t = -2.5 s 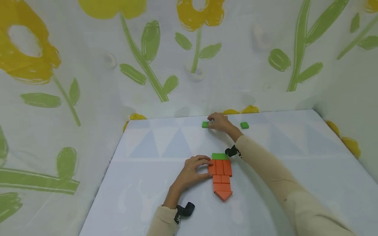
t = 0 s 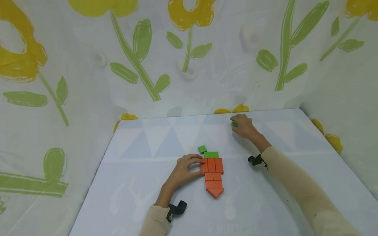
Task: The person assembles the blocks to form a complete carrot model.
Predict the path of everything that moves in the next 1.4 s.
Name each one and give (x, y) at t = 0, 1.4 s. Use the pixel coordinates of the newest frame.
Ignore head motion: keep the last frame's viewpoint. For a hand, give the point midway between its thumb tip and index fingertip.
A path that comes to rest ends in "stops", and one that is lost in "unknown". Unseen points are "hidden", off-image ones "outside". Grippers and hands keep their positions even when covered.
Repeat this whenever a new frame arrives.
small green cube block: (234, 124) (227, 132)
right hand: (231, 123) (227, 134)

